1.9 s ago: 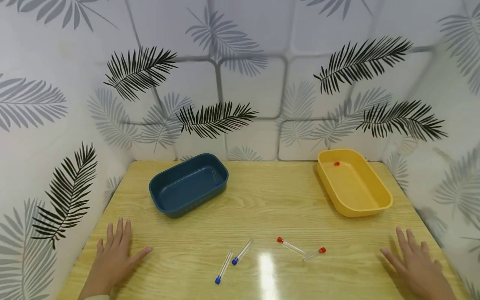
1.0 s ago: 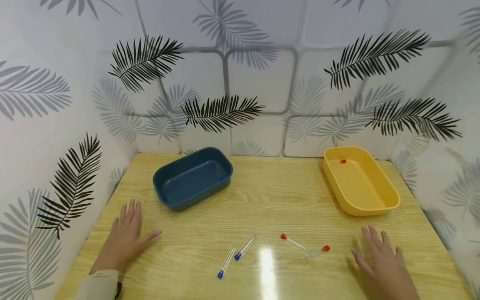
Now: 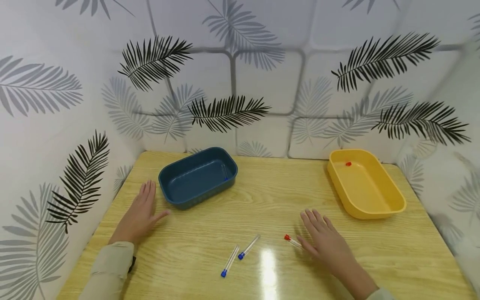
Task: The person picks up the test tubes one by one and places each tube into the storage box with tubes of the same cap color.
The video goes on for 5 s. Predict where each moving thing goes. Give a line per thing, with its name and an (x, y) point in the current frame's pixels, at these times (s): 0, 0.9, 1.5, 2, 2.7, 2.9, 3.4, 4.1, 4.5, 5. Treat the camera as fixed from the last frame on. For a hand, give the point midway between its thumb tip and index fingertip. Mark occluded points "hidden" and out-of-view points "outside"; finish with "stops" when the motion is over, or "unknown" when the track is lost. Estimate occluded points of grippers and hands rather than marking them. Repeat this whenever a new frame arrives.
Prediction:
dark blue storage box: (198, 178) (198, 178) (198, 178) (200, 178) (207, 180) (209, 181) (214, 182) (221, 184) (225, 184) (229, 185)
left hand: (170, 193) (167, 179) (173, 175) (175, 176) (181, 184) (183, 188) (188, 194) (197, 199) (203, 200) (210, 204)
right hand: (296, 219) (245, 195) (226, 190) unknown

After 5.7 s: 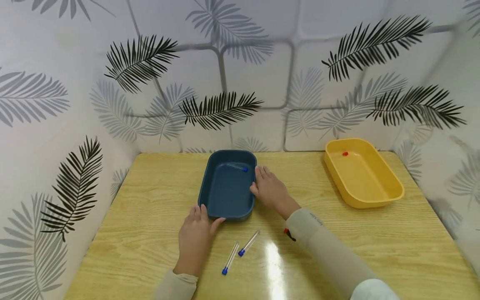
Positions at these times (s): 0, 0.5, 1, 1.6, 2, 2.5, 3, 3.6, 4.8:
yellow storage box: (363, 172) (363, 172) (363, 172) (363, 172) (363, 172) (363, 172) (363, 172) (359, 172) (345, 175)
left hand: (217, 207) (221, 209) (221, 209) (246, 204) (293, 201) (359, 206) (360, 199) (354, 202) (340, 206)
right hand: (255, 173) (255, 172) (257, 172) (295, 162) (344, 154) (378, 150) (370, 158) (369, 162) (356, 163)

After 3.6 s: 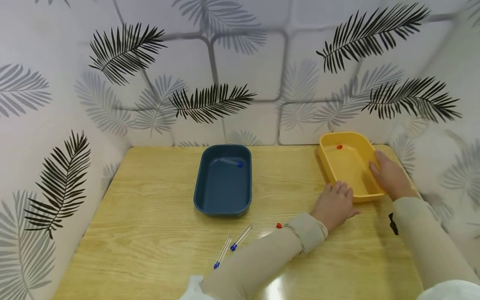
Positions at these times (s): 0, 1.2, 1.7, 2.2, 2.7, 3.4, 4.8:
yellow storage box: (353, 167) (338, 170) (329, 171) (320, 172) (310, 174) (301, 177) (290, 179)
left hand: (347, 196) (332, 201) (324, 203) (315, 203) (302, 204) (289, 205) (275, 205)
right hand: (363, 156) (350, 157) (342, 158) (335, 159) (326, 161) (318, 166) (307, 168)

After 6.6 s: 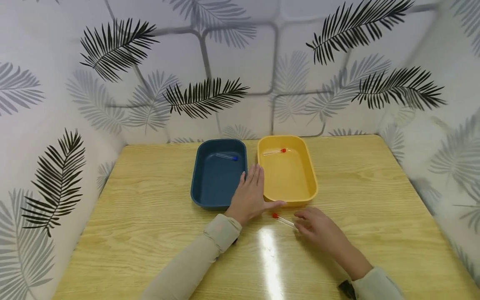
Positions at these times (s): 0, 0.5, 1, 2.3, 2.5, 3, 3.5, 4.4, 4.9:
red-capped test tube: (287, 222) (286, 221) (286, 220) (294, 220) (301, 212) (309, 185) (308, 172) (281, 172) (275, 177)
right hand: (292, 215) (285, 217) (283, 216) (291, 216) (295, 208) (303, 185) (302, 171) (280, 170) (273, 173)

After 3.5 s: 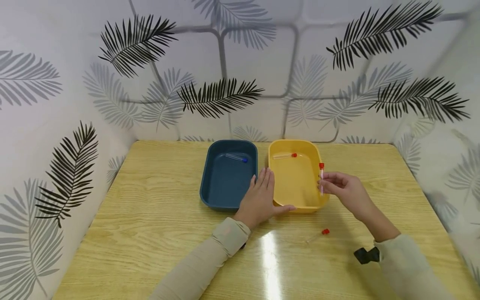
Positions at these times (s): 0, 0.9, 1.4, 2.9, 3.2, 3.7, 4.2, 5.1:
red-capped test tube: (322, 178) (293, 177) (286, 182) (282, 185) (281, 185) (281, 186) stops
right hand: (315, 177) (291, 175) (284, 177) (280, 180) (280, 180) (279, 181) (281, 178) (309, 166)

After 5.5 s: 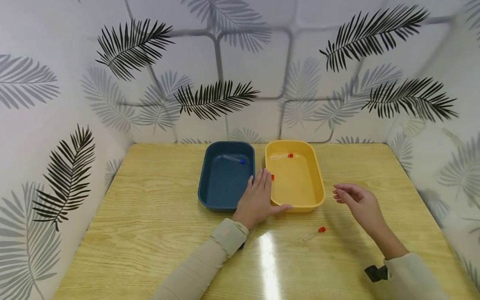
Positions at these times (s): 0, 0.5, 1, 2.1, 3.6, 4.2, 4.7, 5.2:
red-capped test tube: (314, 234) (314, 234) (314, 235) (305, 240) (316, 198) (309, 181) (302, 171) (294, 172)
right hand: (329, 185) (322, 213) (312, 230) (303, 235) (312, 198) (302, 180) (296, 168) (290, 170)

